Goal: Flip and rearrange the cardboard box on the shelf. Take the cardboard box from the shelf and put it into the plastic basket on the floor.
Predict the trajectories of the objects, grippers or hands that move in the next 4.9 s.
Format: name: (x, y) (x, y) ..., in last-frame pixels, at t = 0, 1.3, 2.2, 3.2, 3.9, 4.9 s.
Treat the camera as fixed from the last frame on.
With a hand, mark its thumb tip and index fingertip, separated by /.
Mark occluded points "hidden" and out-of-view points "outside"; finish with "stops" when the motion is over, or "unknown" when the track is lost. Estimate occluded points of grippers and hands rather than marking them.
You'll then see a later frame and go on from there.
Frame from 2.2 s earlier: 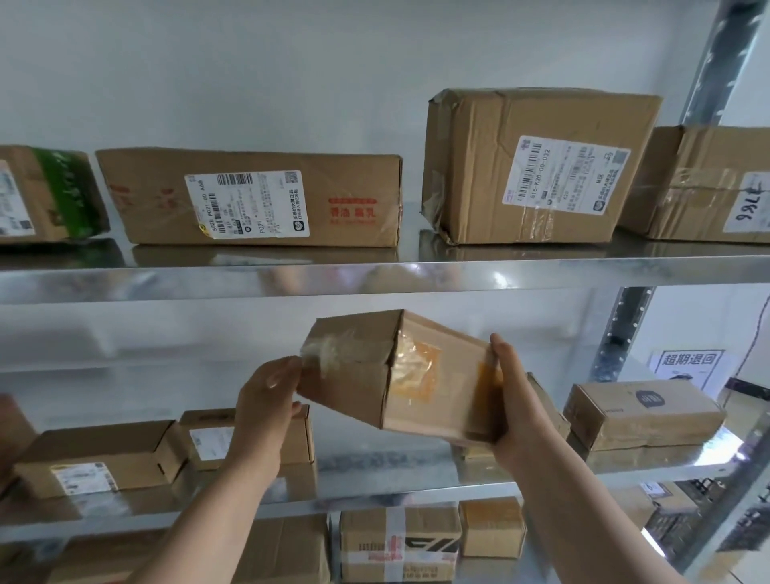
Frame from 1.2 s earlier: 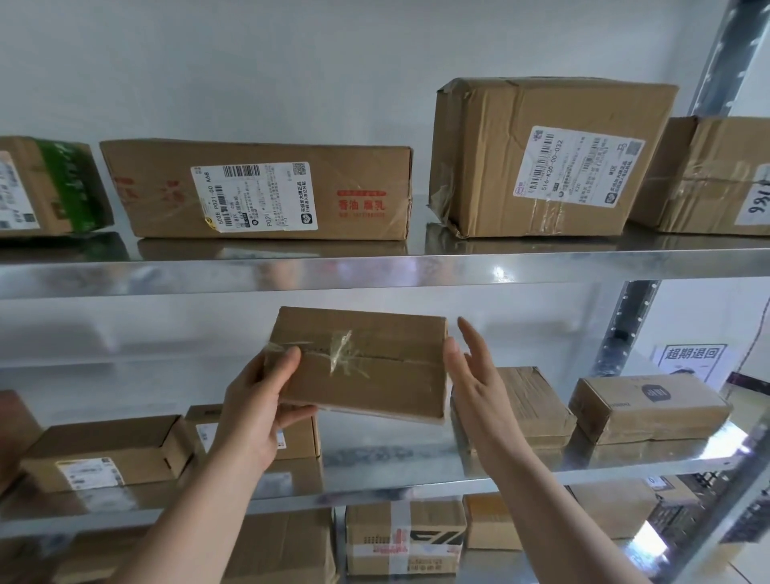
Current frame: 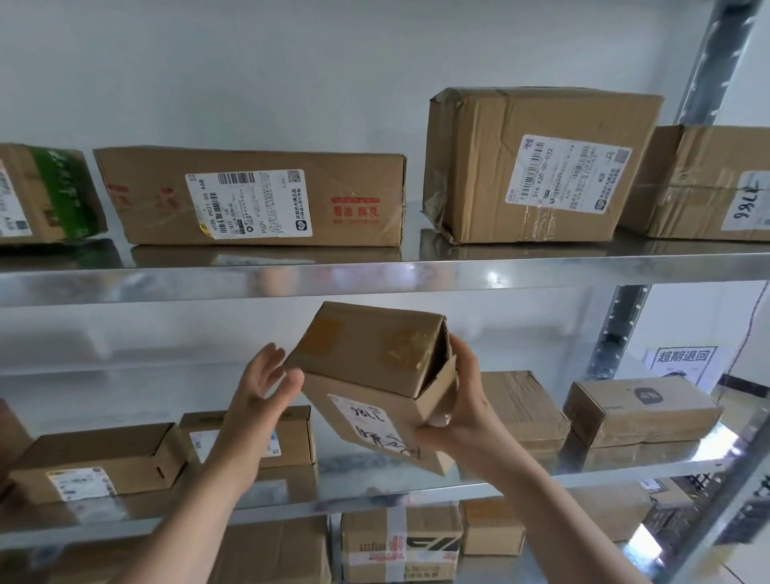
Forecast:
cardboard box with orange tape and 7786 label: (375, 383) (350, 401) (432, 538) outside outside outside
left hand: (302, 374)/(283, 338) (286, 364)/(292, 391) (423, 458)/(422, 452) outside outside outside
right hand: (405, 431)/(436, 335) (429, 418)/(429, 399) (505, 442)/(495, 446) outside outside outside

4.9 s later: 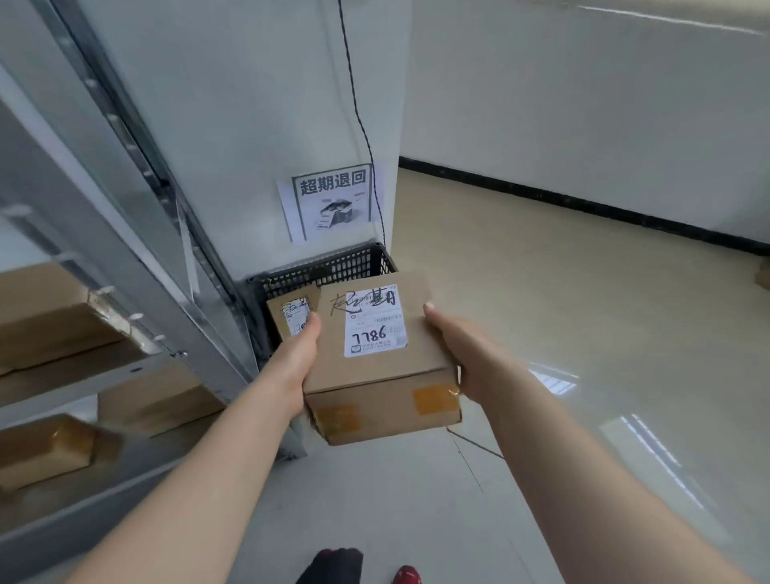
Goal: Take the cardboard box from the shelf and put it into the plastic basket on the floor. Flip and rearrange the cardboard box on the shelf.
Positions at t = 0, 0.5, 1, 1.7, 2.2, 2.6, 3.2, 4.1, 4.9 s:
cardboard box with orange tape and 7786 label: (379, 355) (372, 289) (369, 277) (362, 295) (362, 304) (366, 305) (364, 306) (364, 306) hidden
left hand: (315, 312)/(344, 333) (317, 262)/(337, 276) (331, 260)/(334, 277) (334, 286)/(334, 300) (336, 291)/(336, 307) (337, 285)/(337, 302) (343, 292)/(345, 301) (0, 461)/outside outside
right hand: (423, 305)/(413, 328) (394, 257)/(394, 269) (386, 254)/(384, 258) (386, 286)/(377, 283) (370, 290)/(380, 290) (371, 279)/(379, 282) (372, 295)/(368, 295) (38, 470)/(8, 425) outside

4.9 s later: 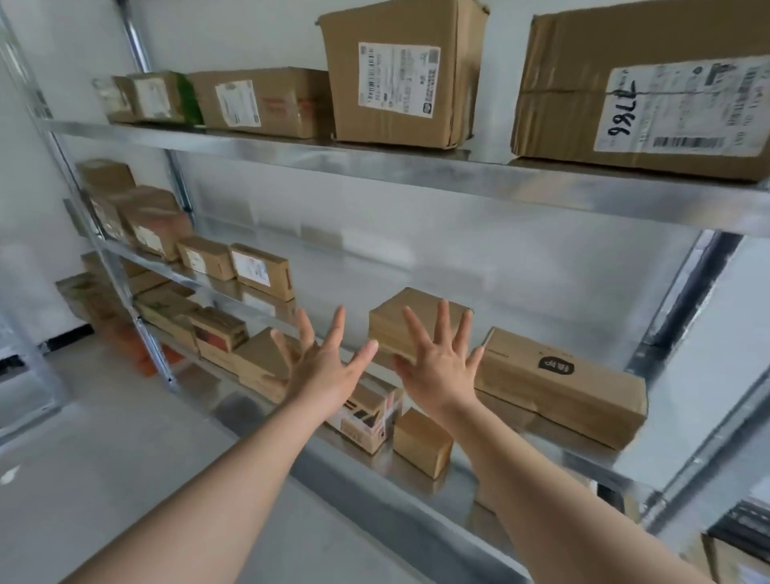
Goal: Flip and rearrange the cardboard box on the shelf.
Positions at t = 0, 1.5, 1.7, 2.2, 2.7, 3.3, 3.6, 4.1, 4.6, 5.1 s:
flat cardboard box with blue-and-white scribbled label: (407, 320) (428, 334) (429, 332) (411, 318) (409, 317) (404, 296) (401, 298) (415, 306) (410, 306) (405, 309)
left hand: (375, 338)/(340, 303) (381, 300)/(378, 312) (374, 294)/(377, 315) (353, 262)/(362, 283) (355, 284)/(355, 292) (362, 287)/(364, 268) (366, 299)/(363, 265) (355, 282)/(370, 278) (348, 261)/(361, 256) (330, 252)/(352, 267)
right hand: (392, 351)/(406, 302) (421, 339)/(437, 339) (424, 347)/(432, 345) (431, 295)/(440, 289) (421, 303)/(433, 301) (376, 279)/(399, 279) (366, 265)/(384, 269) (345, 277)/(404, 282) (381, 295)/(413, 293) (394, 306)/(419, 303)

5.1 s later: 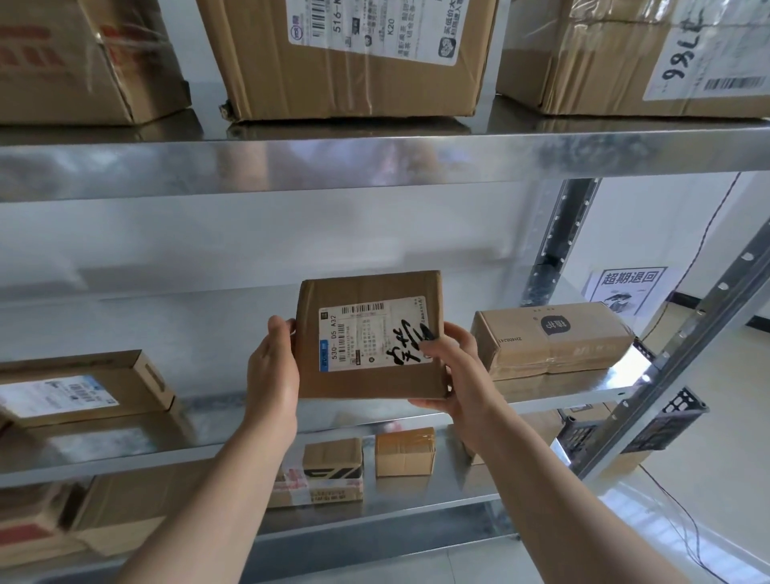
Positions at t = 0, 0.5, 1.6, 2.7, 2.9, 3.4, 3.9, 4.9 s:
flat cardboard box with blue-and-white scribbled label: (369, 335) (394, 343) (405, 344) (372, 344) stops
long cardboard box with black logo: (552, 340) (552, 340) (552, 340) (554, 334) (545, 337) (552, 322) (580, 291) (628, 260)
left hand: (271, 317)/(305, 320) (324, 320)/(353, 325) (386, 276)/(360, 283) (524, 298)/(483, 297) (510, 306)/(471, 307) (499, 289)/(472, 296) (502, 262)/(483, 261) (579, 232)/(535, 214)
right hand: (417, 351)/(430, 330) (453, 378)/(438, 332) (484, 364)/(490, 315) (589, 330)/(599, 300) (587, 338)/(601, 306) (616, 325)/(611, 310) (662, 261)/(659, 253) (721, 229)/(711, 230)

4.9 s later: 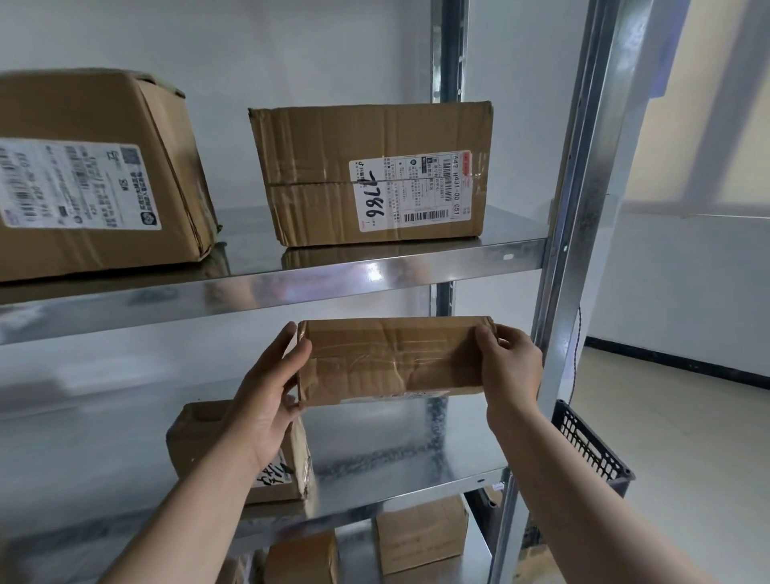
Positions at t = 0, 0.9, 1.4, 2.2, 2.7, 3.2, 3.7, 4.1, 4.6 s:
long cardboard box with black logo: (395, 359) (391, 371) (375, 385) (401, 389) (388, 384) (372, 380) (410, 397) (399, 409) (396, 423)
left hand: (318, 345)/(309, 324) (339, 417)/(324, 328) (387, 425)/(370, 326) (328, 396)/(323, 398) (311, 381)/(315, 397) (303, 373)/(296, 365) (327, 367)/(333, 397) (317, 396)/(333, 417) (328, 408)/(323, 417)
right hand: (483, 321)/(488, 320) (446, 386)/(466, 339) (390, 430)/(373, 321) (456, 430)/(442, 334) (474, 433)/(453, 342) (429, 418)/(432, 360) (471, 420)/(466, 384) (459, 423)/(448, 388) (448, 441)/(442, 405)

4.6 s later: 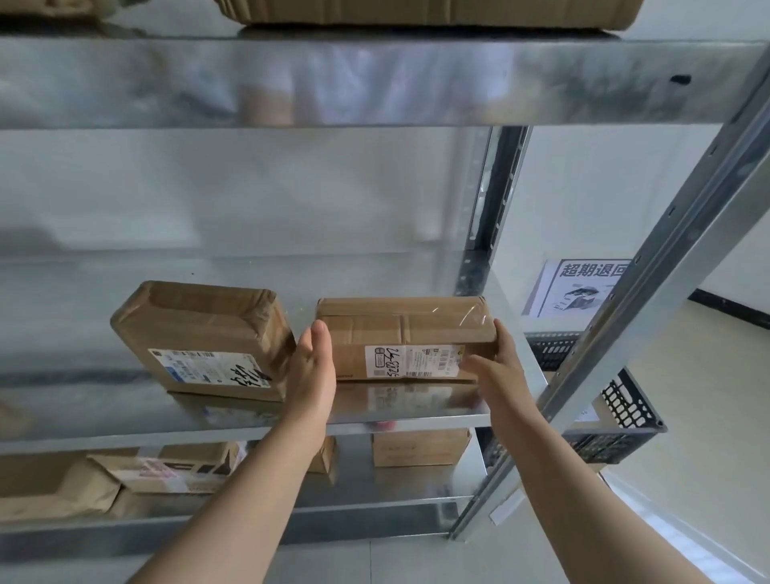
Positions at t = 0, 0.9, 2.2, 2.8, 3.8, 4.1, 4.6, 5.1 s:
cardboard box with red print and yellow sticker: (420, 447) (420, 447) (410, 452) (401, 461) (398, 483) stops
left hand: (316, 312)/(316, 320) (290, 433)/(337, 438) (368, 432)/(371, 422) (362, 445)/(359, 431) (345, 474)/(358, 445) (342, 463)/(353, 441) (350, 507)/(354, 449) (362, 507)/(348, 458)
right hand: (466, 372)/(468, 329) (431, 462)/(428, 440) (430, 457)/(464, 426) (427, 473)/(444, 456) (437, 490)/(464, 459) (435, 489)/(456, 457) stops

